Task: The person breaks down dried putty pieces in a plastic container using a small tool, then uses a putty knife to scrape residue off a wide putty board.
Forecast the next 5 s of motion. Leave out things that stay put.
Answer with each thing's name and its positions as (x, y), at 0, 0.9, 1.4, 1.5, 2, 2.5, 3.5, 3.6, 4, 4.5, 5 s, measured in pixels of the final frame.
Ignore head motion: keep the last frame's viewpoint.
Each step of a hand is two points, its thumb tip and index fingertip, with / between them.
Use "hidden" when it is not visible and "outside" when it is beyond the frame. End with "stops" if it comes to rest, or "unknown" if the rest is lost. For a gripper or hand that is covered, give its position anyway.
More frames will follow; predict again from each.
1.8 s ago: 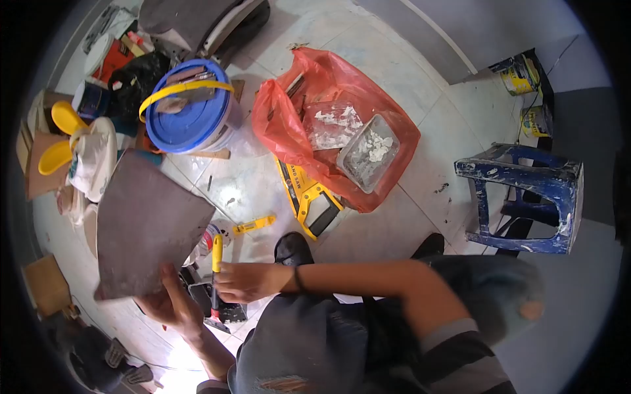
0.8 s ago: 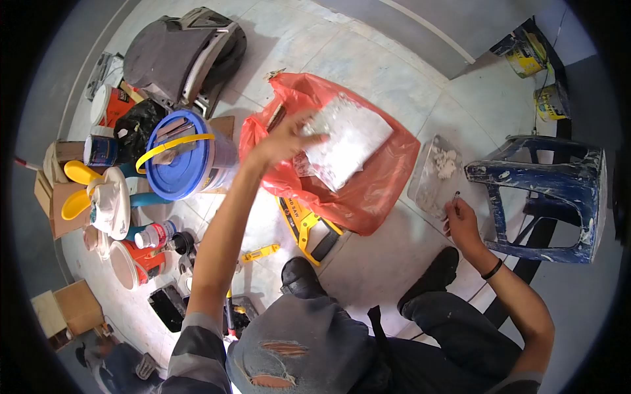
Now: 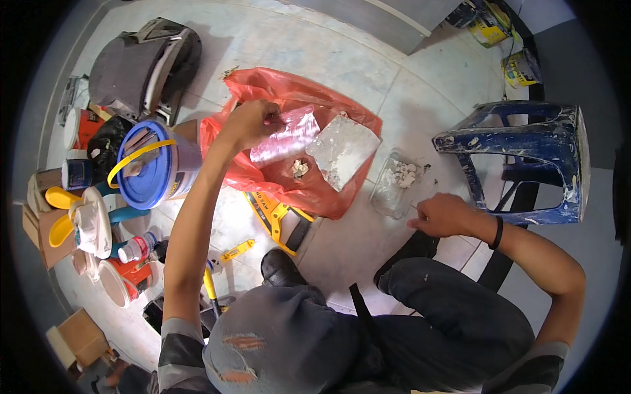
red putty board with dried residue: (286, 136) (170, 350) (154, 340) (151, 315) (181, 285) (180, 286) (181, 300) (182, 299) (201, 295) (195, 297) (201, 291)
putty knife with red, black and yellow handle: (214, 303) (186, 286) (172, 277) (141, 240) (154, 226) (246, 227) (251, 241) (250, 242) (253, 232) (254, 241) (245, 244)
left hand: (277, 129)/(274, 119) (159, 367)/(153, 362) (148, 370)/(144, 359) (149, 343)/(146, 332) (196, 304)/(193, 289) (195, 297)/(191, 287) (198, 306)/(191, 299) (202, 305)/(194, 298) (220, 302)/(216, 300) (212, 304)/(209, 298) (216, 298)/(221, 297)
right hand: (412, 226)/(427, 224) (213, 317)/(206, 315) (181, 291)/(188, 282) (157, 286)/(168, 279) (169, 245)/(177, 239) (254, 239)/(223, 222) (265, 253)/(238, 237) (265, 255)/(235, 241) (262, 238)/(248, 225) (267, 249)/(237, 240) (258, 255)/(229, 246)

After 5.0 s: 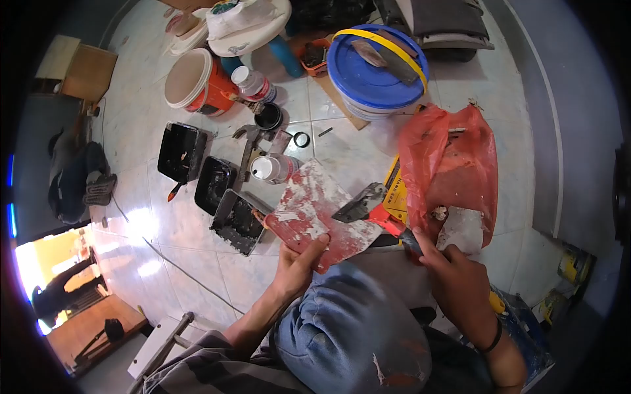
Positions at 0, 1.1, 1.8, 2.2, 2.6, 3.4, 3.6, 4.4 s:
red putty board with dried residue: (320, 217) (333, 229) (314, 210) (326, 218) (310, 212) (338, 234) (314, 216) (289, 192)
putty knife with red, black and yellow handle: (407, 236) (389, 232) (406, 232) (393, 225) (389, 233) (384, 225) (382, 234) (398, 237)
left hand: (324, 236)/(325, 237) (332, 245)/(335, 244) (314, 228)/(317, 221) (325, 237)/(324, 228) (315, 231)/(315, 230) (332, 243)/(331, 237) (322, 243)/(320, 233) (298, 222)/(296, 211)
right hand: (426, 264)/(418, 236) (406, 254)/(400, 225) (426, 255)/(420, 227) (411, 254)/(404, 223) (408, 262)/(401, 232) (405, 255)/(397, 221) (403, 264)/(396, 230) (417, 261)/(408, 230)

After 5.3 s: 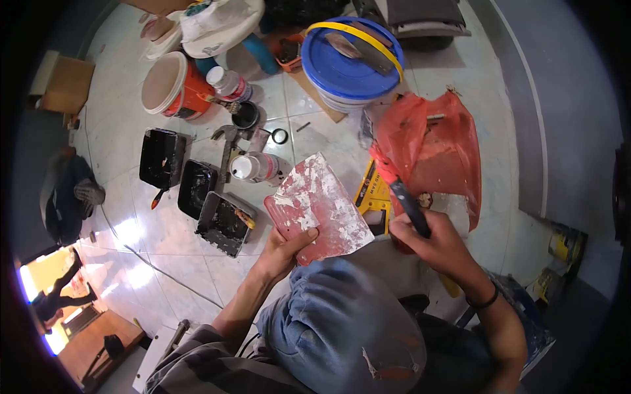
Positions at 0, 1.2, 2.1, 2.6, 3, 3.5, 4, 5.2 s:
red putty board with dried residue: (317, 210) (303, 196) (303, 202) (321, 213) (315, 211) (325, 216) (323, 214) (293, 196)
putty knife with red, black and yellow handle: (398, 188) (408, 225) (395, 219) (394, 212) (391, 212) (385, 207) (407, 194) (399, 229)
left hand: (315, 231)/(314, 211) (287, 200)/(291, 189) (288, 208)/(290, 195) (304, 218)/(309, 208) (303, 217)/(307, 209) (315, 225)/(321, 223) (308, 221)/(312, 212) (277, 206)/(277, 190)
right hand: (400, 221)/(404, 224) (439, 253)/(425, 219) (422, 249)/(412, 220) (420, 243)/(411, 212) (415, 240)/(408, 208) (411, 239)/(405, 207) (426, 222)/(423, 190) (424, 254)/(413, 224)

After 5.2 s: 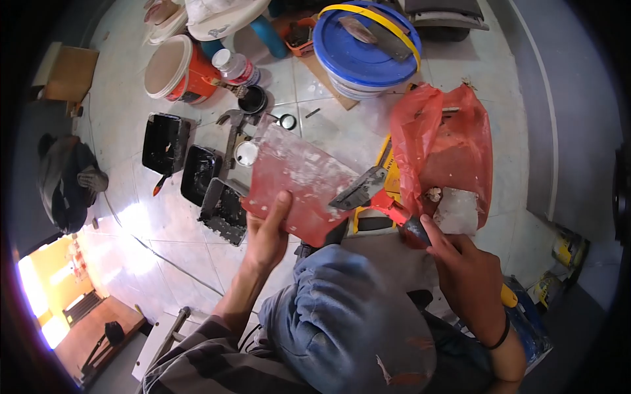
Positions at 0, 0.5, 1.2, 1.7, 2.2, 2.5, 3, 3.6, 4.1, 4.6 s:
red putty board with dried residue: (301, 185) (326, 207) (312, 196) (315, 200) (312, 187) (317, 191) (296, 178) (162, 187) (145, 198) (202, 182)
putty knife with red, black and yellow handle: (412, 226) (402, 210) (428, 208) (426, 208) (449, 216) (443, 210) (411, 218) (326, 212) (269, 227) (282, 226)
left hand: (284, 196)/(284, 178) (300, 210)/(300, 190) (290, 206)/(291, 186) (293, 207)/(292, 186) (293, 202)/(290, 179) (296, 206)/(295, 185) (290, 205)/(284, 176) (137, 208)/(143, 192) (126, 220)/(128, 211) (205, 210)/(207, 216)
right hand: (435, 253)/(427, 221) (422, 245)/(417, 209) (451, 241)/(444, 208) (447, 242)/(442, 206) (468, 248)/(468, 214) (464, 244)/(464, 210) (443, 249)/(429, 215) (347, 224)/(353, 204) (230, 226)/(224, 220) (293, 232)/(293, 218)

